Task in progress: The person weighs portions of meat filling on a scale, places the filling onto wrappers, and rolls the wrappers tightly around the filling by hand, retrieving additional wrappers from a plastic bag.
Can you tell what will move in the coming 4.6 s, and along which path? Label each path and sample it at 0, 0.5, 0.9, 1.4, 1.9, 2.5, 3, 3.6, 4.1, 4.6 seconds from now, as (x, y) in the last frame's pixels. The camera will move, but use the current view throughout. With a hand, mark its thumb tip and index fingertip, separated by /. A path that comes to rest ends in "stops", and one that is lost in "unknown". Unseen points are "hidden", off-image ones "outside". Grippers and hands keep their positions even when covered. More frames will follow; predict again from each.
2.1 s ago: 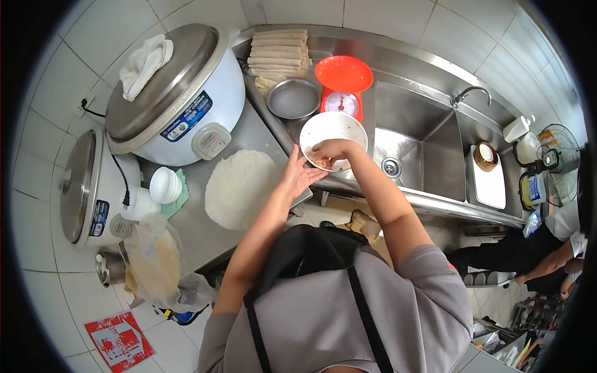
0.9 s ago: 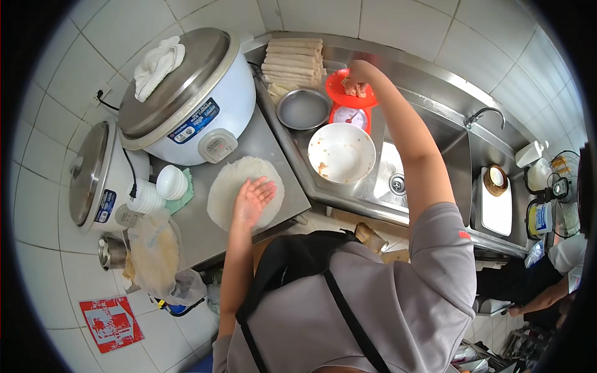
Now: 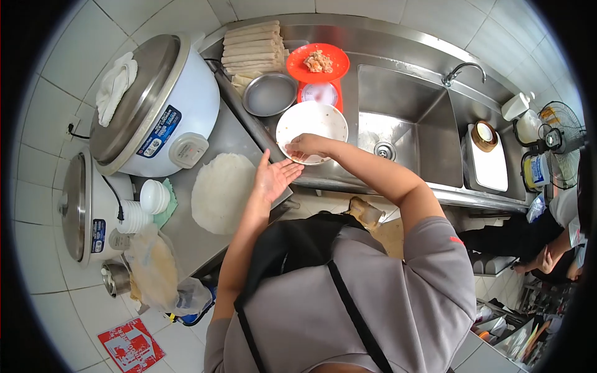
pink minced meat filling portion: (318, 62) (318, 62) (318, 62) (315, 65) (228, 127) (222, 174) (219, 172) (261, 155) (254, 155) (235, 176)
round thin spring roll wrapper: (225, 193) (225, 193) (225, 193) (225, 193) (225, 193) (225, 193) (225, 193) (225, 197) (94, 291) (44, 193)
left hand: (266, 147)/(294, 160) (259, 152)/(289, 160) (243, 159)/(269, 158) (173, 225)/(185, 210) (166, 240)/(173, 227) (157, 262)/(154, 264) (190, 220)/(183, 221) (207, 206)/(201, 203) (83, 288)/(84, 283) unknown
right hand: (287, 149)/(289, 154) (325, 162)/(320, 161) (318, 50)/(316, 50) (316, 68)/(310, 65) (229, 128)/(215, 123) (219, 171)/(210, 166) (219, 166)/(210, 156) (265, 149)/(255, 134) (257, 148)/(249, 135) (237, 171)/(228, 155)

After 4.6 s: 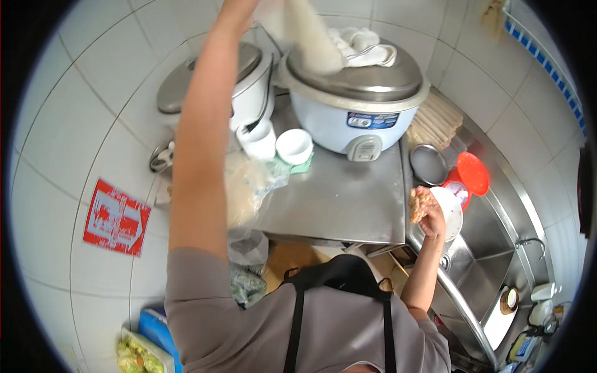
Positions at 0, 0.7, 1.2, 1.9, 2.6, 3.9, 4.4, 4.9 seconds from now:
pink minced meat filling portion: (417, 206) (422, 217) (391, 198) (396, 196) (394, 195) (394, 199) (441, 211) (444, 220)
round thin spring roll wrapper: (306, 34) (388, 79) stops
round thin spring roll wrapper: hidden hidden hidden (244, 201) (245, 194) (289, 206) (377, 158) (367, 208)
left hand: outside (268, 213)/(262, 217) (256, 201)/(248, 193) (240, 185)/(233, 181) (251, 211)/(246, 202) (285, 173)/(282, 179) (401, 130)/(396, 131) (333, 196)/(331, 188)
right hand: (422, 205)/(419, 190) (425, 215)/(423, 201) (396, 196)/(388, 181) (400, 193)/(393, 180) (398, 193)/(390, 179) (399, 196)/(392, 183) (447, 209)/(443, 195) (450, 217)/(447, 205)

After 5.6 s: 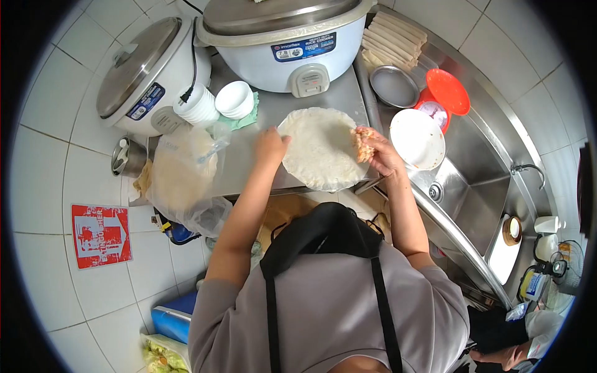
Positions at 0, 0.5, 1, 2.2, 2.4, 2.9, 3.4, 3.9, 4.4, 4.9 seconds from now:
pink minced meat filling portion: (364, 145) (414, 143) (409, 157) (313, 137) (311, 138) (304, 138) (292, 144) (303, 142) (316, 134) (323, 134)
round thin spring roll wrapper: (322, 149) (289, 137) (320, 139) (313, 141) stops
left hand: (288, 139)/(274, 132) (275, 123)/(273, 115) (330, 104)/(332, 100) (307, 142)/(303, 130) (312, 149)/(308, 130) (300, 151)/(295, 136) (289, 151)/(286, 138) (299, 148)/(296, 138) (318, 138)/(317, 132) (331, 138)/(327, 122)
right hand: (364, 139)/(358, 129) (421, 139)/(415, 127) (414, 152)/(410, 140) (327, 134)/(319, 124) (320, 143)/(315, 131) (313, 141)/(309, 134) (299, 145)/(298, 139) (309, 145)/(307, 136) (319, 142)/(321, 132) (335, 138)/(332, 127)

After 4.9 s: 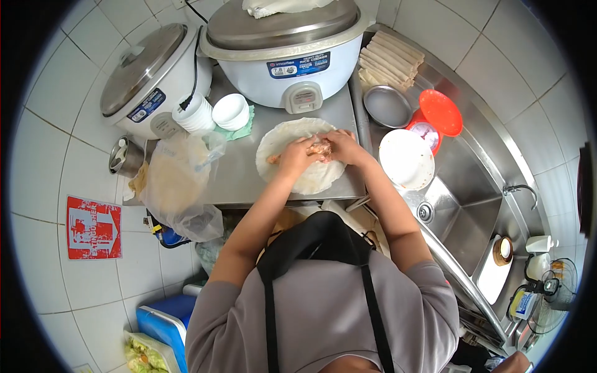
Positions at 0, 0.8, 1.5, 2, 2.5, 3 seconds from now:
pink minced meat filling portion: (312, 151) (313, 151) (293, 155) (292, 155) (296, 156) (302, 155)
left hand: (320, 155)/(317, 140) (320, 157)/(316, 147) (283, 165)/(279, 153) (283, 162)/(283, 153) (285, 162)/(286, 148) (280, 163)/(280, 149)
right hand: (324, 155)/(322, 144) (328, 154)/(325, 145) (293, 159)/(291, 154) (298, 165)/(296, 154) (309, 160)/(307, 151) (327, 158)/(329, 147)

